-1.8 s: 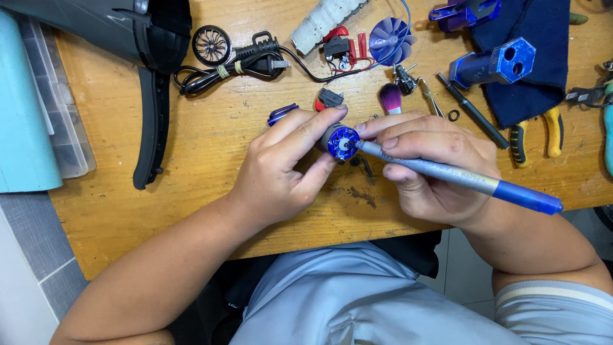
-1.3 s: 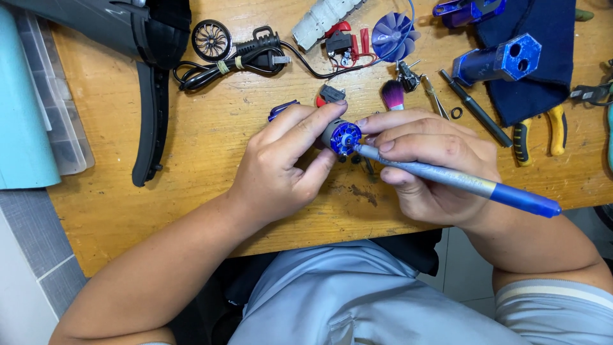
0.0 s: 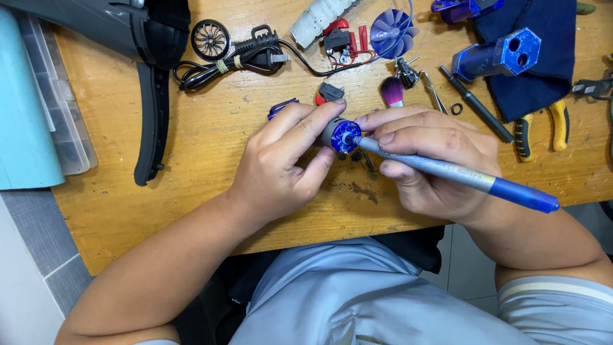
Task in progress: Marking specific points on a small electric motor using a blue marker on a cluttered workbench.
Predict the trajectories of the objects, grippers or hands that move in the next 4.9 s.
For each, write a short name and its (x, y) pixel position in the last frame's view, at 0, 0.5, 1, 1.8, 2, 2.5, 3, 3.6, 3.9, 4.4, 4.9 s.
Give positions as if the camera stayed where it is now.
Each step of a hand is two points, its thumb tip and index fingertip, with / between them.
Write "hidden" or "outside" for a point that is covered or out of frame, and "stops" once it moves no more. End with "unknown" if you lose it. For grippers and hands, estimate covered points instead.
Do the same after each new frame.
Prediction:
blue and silver marker pen: (454, 172) (465, 169) (469, 171) (481, 138) (480, 139) (473, 150) (465, 158) (480, 150) (473, 161) (480, 164) (486, 154)
left hand: (327, 143)/(339, 105) (327, 144)/(339, 106) (327, 140)/(338, 104) (315, 135)/(339, 99) (315, 135)/(341, 101) (318, 133)/(344, 104) (320, 133)/(344, 103) (325, 139)/(336, 118) (326, 139)/(334, 113) (328, 147)/(333, 115) (331, 154)/(334, 115)
right hand: (387, 169)/(387, 140) (393, 164)/(392, 140) (399, 170)/(397, 142) (409, 140)/(404, 123) (410, 138)/(403, 123) (400, 149)/(396, 130) (392, 156)/(390, 136) (405, 153)/(401, 129) (400, 160)/(398, 136) (406, 163)/(404, 136) (412, 161)/(409, 132)

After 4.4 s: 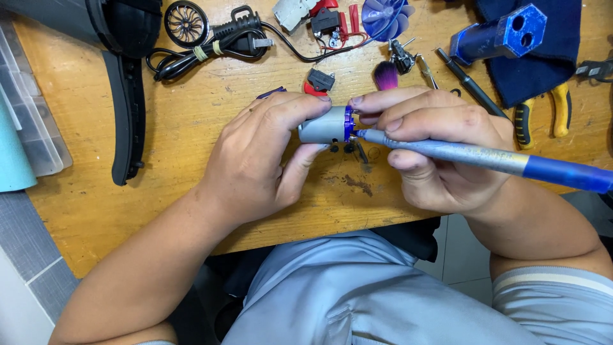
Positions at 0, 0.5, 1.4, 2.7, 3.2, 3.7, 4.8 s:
small grey electric motor with blue end cap: (326, 126) (326, 128) (323, 125) (331, 125) (339, 129) (339, 137) (331, 132)
blue and silver marker pen: (482, 158) (488, 148) (486, 152) (490, 145) (489, 152) (487, 154) (478, 168)
left hand: (317, 141)/(321, 106) (320, 149)/(323, 106) (321, 149)/(322, 107) (318, 140)/(337, 118) (334, 154)/(340, 116) (335, 153)/(339, 110) (324, 137)/(324, 112)
right hand: (401, 159)/(399, 128) (408, 156)/(404, 124) (406, 156)/(404, 125) (418, 146)/(417, 117) (408, 154)/(405, 124) (408, 156)/(404, 130) (398, 169)/(394, 141)

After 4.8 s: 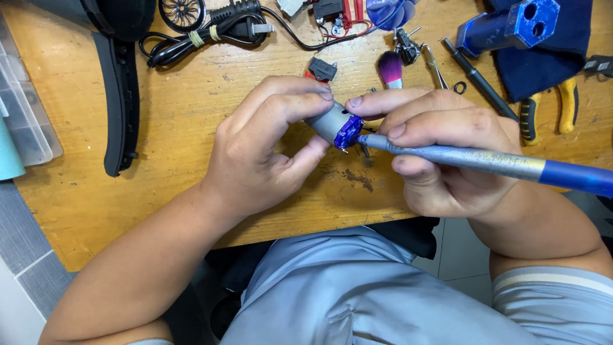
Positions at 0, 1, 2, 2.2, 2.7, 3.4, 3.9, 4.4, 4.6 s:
small grey electric motor with blue end cap: (333, 124) (334, 120) (339, 115) (349, 125) (361, 127) (385, 98) (363, 111) (330, 116) (331, 104)
blue and silver marker pen: (490, 162) (495, 155) (473, 126) (456, 106) (449, 115) (478, 101) (451, 133) (445, 119) (553, 121)
left hand: (326, 128)/(326, 102) (327, 134)/(325, 97) (339, 139)/(336, 90) (345, 146)/(341, 90) (334, 193)/(324, 119) outside/(351, 342) (306, 70)/(355, 71) (308, 107)/(338, 76) (311, 118)/(330, 65)
right hand: (405, 162)/(400, 133) (407, 159)/(401, 128) (420, 138)/(433, 94) (383, 157)/(418, 84) (372, 140)/(420, 70) (392, 121)/(451, 61) (369, 140)/(418, 115) (383, 115)/(420, 96) (469, 107)/(466, 72)

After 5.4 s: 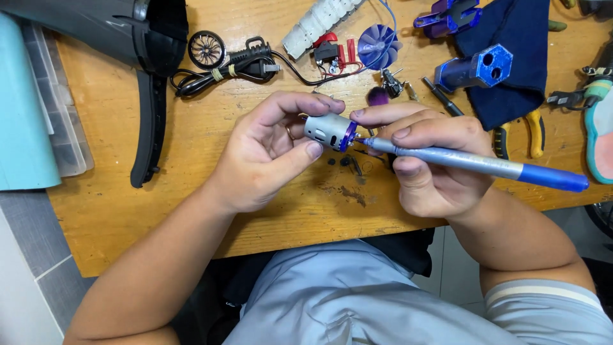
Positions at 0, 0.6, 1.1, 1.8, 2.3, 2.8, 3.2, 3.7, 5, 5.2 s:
small grey electric motor with blue end cap: (329, 131) (330, 132) (329, 133) (329, 132) (330, 134) (326, 123) (323, 126) (316, 125) (330, 138) (327, 134)
blue and silver marker pen: (469, 162) (462, 167) (460, 169) (463, 168) (466, 165) (485, 154) (460, 139) (452, 149) (465, 162) (469, 149)
left hand: (319, 147)/(322, 112) (318, 149)/(321, 119) (318, 150)/(321, 115) (318, 149)/(320, 108) (321, 151)/(323, 110) (320, 146)/(315, 107) (321, 142)/(320, 98) (322, 144)/(318, 98) (334, 156)/(328, 114) (328, 153)/(327, 110)
right hand: (403, 161)/(402, 139) (392, 162)/(390, 139) (389, 164)/(387, 141) (388, 167)/(387, 141) (394, 165)/(397, 138) (431, 136)/(435, 116) (416, 122)/(417, 97) (403, 136)/(394, 111) (402, 161)/(402, 140) (408, 144)/(406, 124)

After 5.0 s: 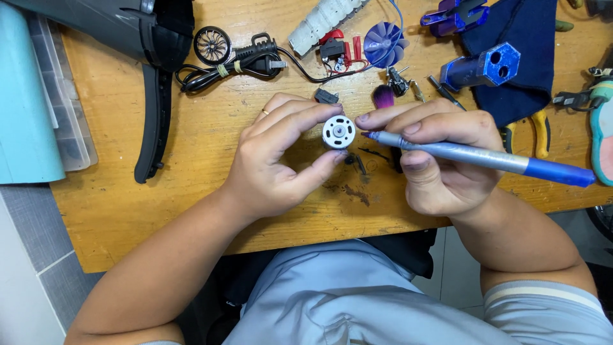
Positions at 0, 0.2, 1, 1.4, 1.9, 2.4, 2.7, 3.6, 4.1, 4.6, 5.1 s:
small grey electric motor with blue end cap: (337, 132) (334, 128) (347, 144) (318, 108) (320, 107) (340, 132) (341, 135) (342, 135) (343, 136) (336, 132) (338, 132)
blue and silver marker pen: (476, 156) (480, 143) (518, 105) (511, 101) (490, 101) (482, 133) (470, 160) (470, 157) (469, 151) (459, 150) (460, 156)
left hand: (341, 151)/(336, 108) (335, 147)/(335, 104) (348, 160)/(352, 122) (306, 109)/(327, 95) (306, 110)/(330, 92) (341, 150)/(341, 110) (341, 149)/(342, 112) (337, 149)/(345, 111) (335, 150)/(347, 110) (334, 151)/(340, 96) (340, 148)/(333, 107)
right hand: (412, 154)/(411, 134) (418, 137)/(416, 118) (466, 106)/(467, 85) (462, 99)/(465, 75) (440, 99)/(435, 73) (415, 134)/(409, 116) (410, 160)/(401, 135) (407, 156)/(397, 137) (405, 150)/(394, 131) stops

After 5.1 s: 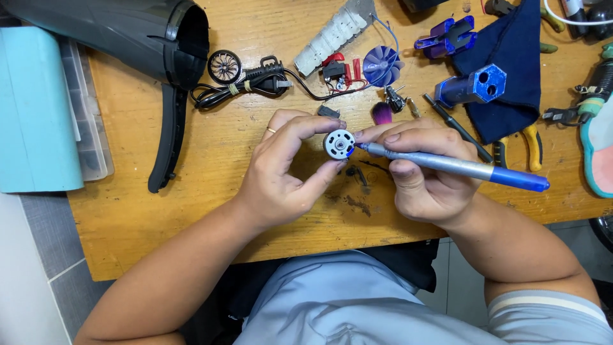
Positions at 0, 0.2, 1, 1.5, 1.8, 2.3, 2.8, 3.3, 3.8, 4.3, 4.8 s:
small grey electric motor with blue end cap: (339, 145) (339, 145) (340, 147) (339, 147) (340, 147) (343, 143) (339, 130) (339, 141) stops
blue and silver marker pen: (450, 165) (448, 173) (459, 161) (449, 172) (450, 172) (464, 154) (456, 154) (451, 168) (445, 177) (451, 171) (455, 169)
left hand: (341, 160)/(334, 122) (339, 159)/(336, 126) (332, 160)/(342, 126) (331, 160)/(342, 126) (329, 160)/(344, 126) (334, 159)/(334, 109) (329, 147)/(328, 111) (340, 154)/(331, 125) (338, 153)/(331, 123) (338, 154)/(333, 124) (337, 157)/(337, 125)
right hand: (397, 161)/(391, 143) (394, 173)/(386, 153) (402, 160)/(393, 145) (394, 172)/(388, 151) (395, 172)/(389, 150) (411, 152)/(403, 137) (404, 149)/(403, 132) (399, 163)/(393, 144) (392, 174)/(388, 153) (394, 170)/(392, 148) (399, 161)/(394, 144)

